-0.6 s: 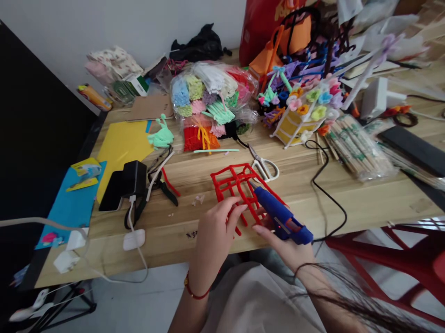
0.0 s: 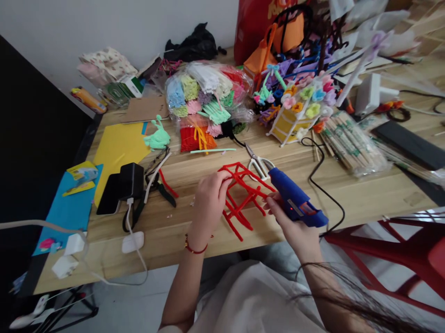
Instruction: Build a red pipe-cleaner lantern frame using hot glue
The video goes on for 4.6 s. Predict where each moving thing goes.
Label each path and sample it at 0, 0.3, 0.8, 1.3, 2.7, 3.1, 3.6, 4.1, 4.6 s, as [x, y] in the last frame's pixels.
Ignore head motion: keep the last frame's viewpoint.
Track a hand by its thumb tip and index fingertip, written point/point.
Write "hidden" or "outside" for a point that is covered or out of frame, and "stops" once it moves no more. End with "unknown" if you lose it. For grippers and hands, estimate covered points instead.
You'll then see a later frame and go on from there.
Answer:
red pipe-cleaner lantern frame: [243, 196] [243, 200] [236, 205] [231, 210] [226, 199] [228, 196] [238, 211] stops
blue hot glue gun: [295, 197] [292, 199] [287, 217] [272, 224] [261, 218] [262, 224] [269, 179] [278, 197] [280, 192]
left hand: [230, 181]/[232, 177] [234, 189]/[241, 182] [229, 191]/[234, 186] [224, 193]/[228, 188] [226, 217]/[231, 213] [236, 215]/[232, 209] [218, 214]/[227, 215] [234, 213]/[236, 206] [237, 216]/[246, 211]
right hand: [267, 200]/[272, 200] [268, 201]/[274, 200] [261, 214]/[268, 213] [252, 222]/[258, 221] [241, 223]/[247, 224] [239, 226]/[243, 223] [257, 193]/[259, 184] [252, 213]/[255, 193] [251, 209]/[263, 203]

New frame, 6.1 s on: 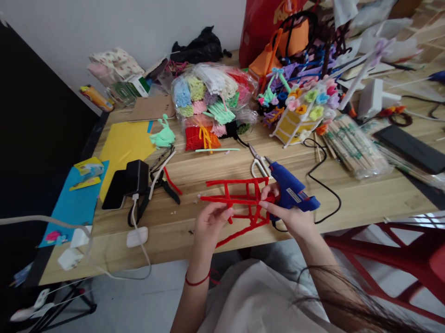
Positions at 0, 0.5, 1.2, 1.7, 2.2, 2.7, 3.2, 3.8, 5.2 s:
red pipe-cleaner lantern frame: [241, 204] [242, 205] [242, 208] [240, 204] [239, 196] [241, 192] [241, 187] [228, 179] [226, 177]
blue hot glue gun: [290, 187] [292, 188] [291, 185] [284, 174] [282, 215] [256, 219] [270, 208] [303, 210] [312, 200]
left hand: [232, 211]/[228, 209] [234, 211]/[234, 200] [236, 214]/[235, 201] [227, 213]/[227, 207] [234, 212]/[236, 204] [233, 208]/[234, 200] [238, 205]/[236, 205] [237, 203]/[232, 200] [224, 197]/[219, 194]
right hand: [261, 202]/[274, 197] [264, 204]/[276, 198] [263, 202]/[278, 197] [257, 190]/[260, 180] [256, 221]/[262, 210] [245, 228]/[247, 217] [263, 216]/[263, 206] [302, 215]/[283, 217] [294, 205]/[302, 200]

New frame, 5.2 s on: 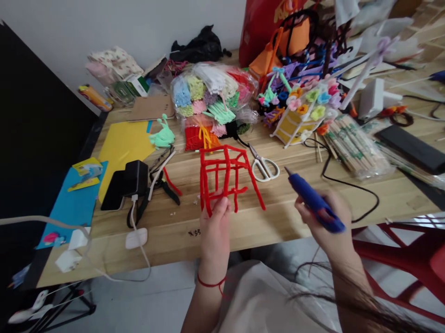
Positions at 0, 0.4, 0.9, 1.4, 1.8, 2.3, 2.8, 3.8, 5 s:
red pipe-cleaner lantern frame: [226, 178] [236, 193] [241, 204] [239, 205] [240, 207] [240, 209] [240, 209] [245, 206] [248, 206]
blue hot glue gun: [314, 201] [299, 183] stops
left hand: [224, 198]/[220, 195] [224, 200]/[224, 195] [227, 203]/[235, 198] [236, 212]/[233, 212] [240, 212]/[240, 211] [241, 214]/[235, 204] [241, 215]/[235, 204] [227, 209]/[228, 202] [242, 220]/[235, 208]
right hand: [295, 206]/[303, 200] [303, 192]/[302, 177] [256, 205]/[246, 201] [256, 207]/[246, 203] [258, 210]/[244, 209] [254, 212]/[239, 209] [254, 213]/[239, 210] [275, 201]/[270, 184] [271, 194]/[260, 185]

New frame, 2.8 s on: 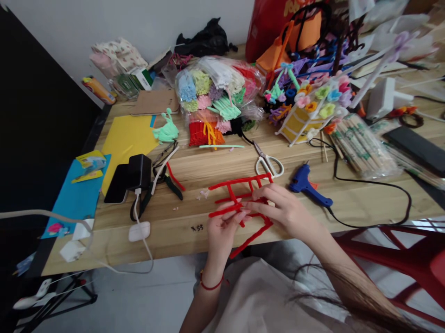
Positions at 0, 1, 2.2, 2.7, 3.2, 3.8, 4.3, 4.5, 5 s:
red pipe-cleaner lantern frame: [245, 205] [250, 203] [253, 203] [226, 178] [225, 179] [226, 181] [226, 181] [225, 182] [248, 194]
blue hot glue gun: [307, 185] [307, 185] [307, 185] [302, 182] [326, 171] [292, 185] [292, 185] [295, 186] [301, 180]
left hand: [245, 212]/[239, 201] [231, 205]/[232, 198] [246, 217]/[239, 204] [227, 205]/[220, 192] [230, 206]/[219, 192] [235, 210]/[224, 191] [236, 211]/[224, 192] [235, 211]/[224, 192] [237, 212]/[229, 194]
right hand: [259, 210]/[244, 207] [280, 199]/[276, 181] [276, 191]/[265, 182] [297, 194]/[303, 178] [317, 180]/[318, 171] [298, 188]/[291, 174] [298, 188]/[292, 176] [295, 195]/[299, 178] [305, 187]/[298, 170]

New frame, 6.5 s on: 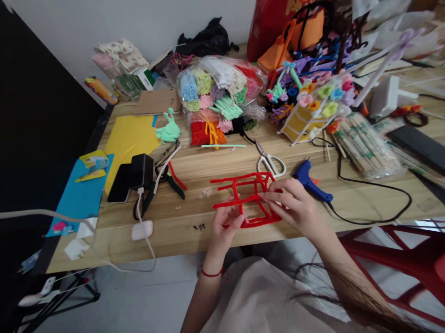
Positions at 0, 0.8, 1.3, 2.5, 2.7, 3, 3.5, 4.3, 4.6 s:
left hand: [242, 217]/[235, 200] [240, 209]/[237, 200] [237, 205]/[234, 201] [241, 211]/[236, 205] [243, 211]/[237, 207] [200, 197]/[226, 200] [232, 200]/[239, 193] [244, 204]/[240, 199] [244, 206]/[241, 204]
right hand: [270, 202]/[260, 198] [270, 204]/[258, 197] [269, 205]/[262, 195] [267, 204]/[270, 190] [268, 206]/[271, 191] [272, 211]/[275, 192] [277, 211]/[280, 189] [258, 189]/[247, 187] [259, 191]/[248, 192]

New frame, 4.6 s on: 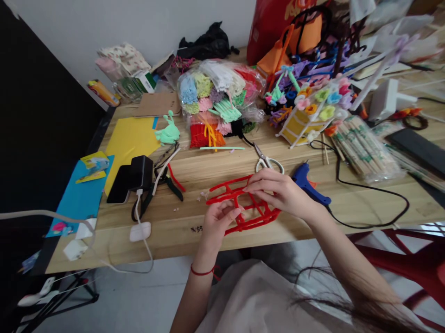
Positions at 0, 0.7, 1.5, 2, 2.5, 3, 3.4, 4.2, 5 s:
red pipe-cleaner lantern frame: [247, 203] [242, 209] [246, 205] [244, 203] [246, 205] [246, 207] [245, 206] [237, 226] [230, 215]
left hand: [241, 209]/[238, 207] [228, 200]/[232, 198] [225, 197]/[229, 197] [217, 206]/[216, 201] [233, 228]/[236, 215] [240, 221]/[237, 218] [236, 216]/[233, 215] [220, 220]/[218, 217] [210, 212]/[210, 208]
right hand: [256, 194]/[244, 195] [254, 203]/[241, 203] [265, 231]/[285, 195] [260, 225]/[269, 199] [257, 221]/[263, 208] [257, 220]/[261, 214] [265, 204]/[273, 181] [232, 190]/[222, 190] [237, 197]/[226, 191]

